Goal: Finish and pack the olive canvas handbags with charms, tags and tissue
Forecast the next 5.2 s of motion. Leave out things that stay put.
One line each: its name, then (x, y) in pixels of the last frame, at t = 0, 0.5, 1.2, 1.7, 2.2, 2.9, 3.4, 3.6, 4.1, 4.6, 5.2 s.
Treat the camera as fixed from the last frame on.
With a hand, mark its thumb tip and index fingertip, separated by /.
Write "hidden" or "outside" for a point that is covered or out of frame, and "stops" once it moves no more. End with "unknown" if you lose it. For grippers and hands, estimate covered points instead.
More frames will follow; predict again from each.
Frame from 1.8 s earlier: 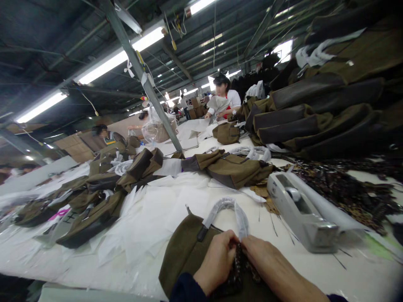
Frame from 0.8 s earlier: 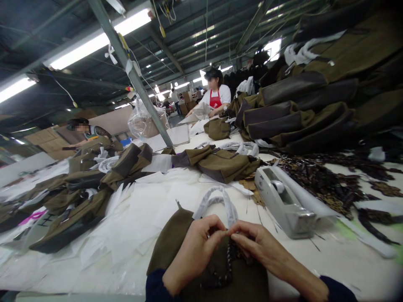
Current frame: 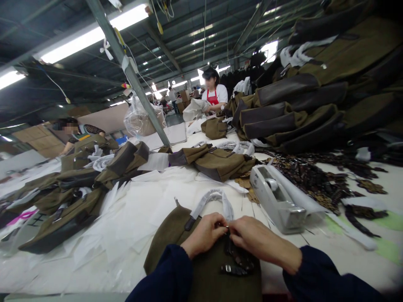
leopard-print charm with braided cord: (237, 256) (236, 255) (233, 251) (235, 252) (241, 244) (238, 258) (237, 258) (237, 257) (235, 257) (233, 256) (237, 248)
left hand: (226, 232)/(228, 231) (227, 232)/(230, 231) (222, 234)/(225, 232) (221, 230)/(228, 234) (230, 234)/(232, 234) (234, 232)/(233, 231) (234, 233)/(232, 236) (232, 232)/(231, 236) (232, 231)/(229, 238) (233, 231)/(228, 238) (241, 259)/(230, 238)
right hand: (236, 236)/(235, 239) (237, 237)/(233, 234) (233, 230)/(228, 230) (235, 232)/(227, 230) (251, 234)/(244, 233) (237, 229)/(237, 232) (234, 231)/(233, 234) (234, 230)/(234, 233) (232, 232)/(234, 236) (231, 231)/(234, 239) (255, 256)/(241, 248)

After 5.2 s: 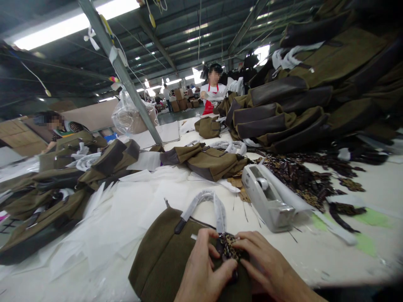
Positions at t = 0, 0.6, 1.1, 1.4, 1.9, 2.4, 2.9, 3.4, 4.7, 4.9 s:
leopard-print charm with braided cord: (228, 250) (213, 244) (212, 280) (213, 282) (220, 286) (217, 260) (210, 266) (211, 258) (212, 261) (213, 261)
left hand: (232, 261)/(221, 239) (205, 248)/(208, 240) (225, 290)/(211, 277) (204, 283)/(207, 286) (219, 274)/(224, 279) (217, 265)/(221, 261) (216, 267)/(218, 268) (209, 266)/(218, 270) (212, 265)/(217, 266) (213, 264)/(218, 267)
right hand: (246, 257)/(232, 249) (227, 255)/(219, 251) (221, 263)/(212, 260) (224, 270)/(215, 262) (230, 276)/(218, 266) (230, 269)/(224, 257) (218, 261)/(213, 264) (218, 282)/(209, 286) (180, 192)/(182, 189) (180, 190)/(183, 187)

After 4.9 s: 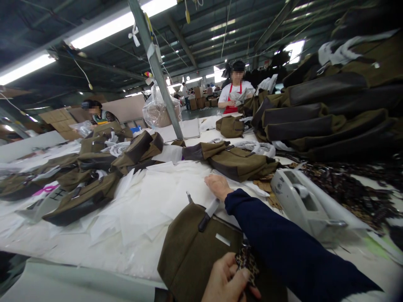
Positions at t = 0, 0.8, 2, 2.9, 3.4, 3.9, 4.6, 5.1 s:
leopard-print charm with braided cord: (247, 262) (247, 255) (245, 242) (247, 250) (239, 258) (241, 263) (239, 261) (231, 261)
white tissue wrapping sheet: (199, 185) outside outside (234, 287) (240, 290) (232, 287) (221, 277) (219, 267)
left hand: (250, 265)/(250, 269) (253, 256)/(251, 264) (260, 241)/(257, 254) (256, 256)/(245, 250) (241, 264)/(237, 263) (241, 267)/(248, 255) (238, 266)/(247, 257) (226, 277)/(233, 266)
right hand: (204, 185)/(207, 182) (283, 280)/(281, 279) (266, 242)/(263, 246) (249, 216)/(257, 224) (247, 256)/(241, 252) (248, 255)/(242, 253) (255, 266)/(249, 264) (247, 255)/(248, 255)

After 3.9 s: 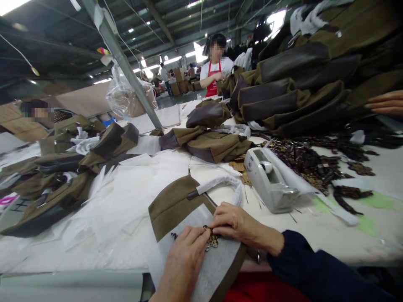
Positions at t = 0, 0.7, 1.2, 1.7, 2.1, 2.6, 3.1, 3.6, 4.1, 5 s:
leopard-print charm with braided cord: (210, 239) (208, 238) (200, 240) (189, 247) (179, 242) (174, 244) (172, 249) hidden hidden hidden
white tissue wrapping sheet: (198, 262) (188, 256) (186, 248) (182, 250) (178, 244) (177, 242) (172, 250) (173, 253) (176, 251) (182, 250)
left hand: (207, 244)/(215, 231) (204, 244)/(213, 234) (190, 256)/(199, 244) (216, 266)/(228, 250) (205, 249)/(213, 236) (206, 246)/(214, 235) (207, 249)/(215, 240) (203, 241)/(208, 234) (204, 239)/(208, 244) (214, 249)/(218, 241)
right hand: (214, 232)/(211, 231) (219, 240)/(215, 240) (215, 232)/(215, 232) (214, 232)/(214, 232) (211, 232)/(213, 230) (211, 230)/(201, 217) (211, 231)/(214, 236) (212, 234)/(214, 240) (229, 257)/(216, 244) (228, 258)/(216, 242)

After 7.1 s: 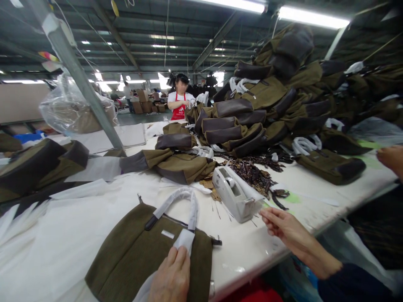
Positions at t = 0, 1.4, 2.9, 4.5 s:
olive canvas handbag with wrapped handles: (153, 258) (155, 262) (151, 269) (150, 273)
white tissue wrapping sheet: (167, 268) (158, 276) (151, 274) outside
piece of clear tape: (259, 211) (192, 238) hidden hidden
left hand: (174, 266)/(188, 256) (179, 258)/(185, 259) (165, 267)/(169, 247) outside
right hand: (259, 208)/(261, 215) (192, 251)/(194, 249) (182, 259)/(164, 244) (162, 285)/(165, 287)

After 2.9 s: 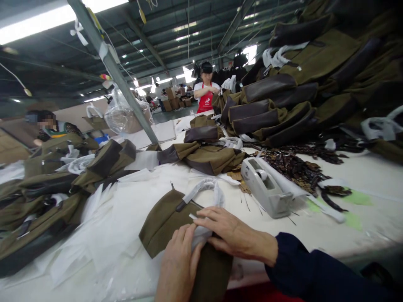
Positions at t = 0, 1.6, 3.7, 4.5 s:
olive canvas handbag with wrapped handles: (186, 242) (185, 245) (192, 230) (192, 230)
white tissue wrapping sheet: (186, 245) (182, 279) (209, 243) (208, 247)
piece of clear tape: hidden hidden (288, 204) (211, 255)
left hand: (196, 242)/(199, 228) (177, 282)/(173, 292) (211, 258)/(206, 249) (207, 258)/(204, 248)
right hand: (210, 239)/(195, 224) (194, 255)/(197, 258) (291, 209)/(292, 214) (210, 255)/(221, 262)

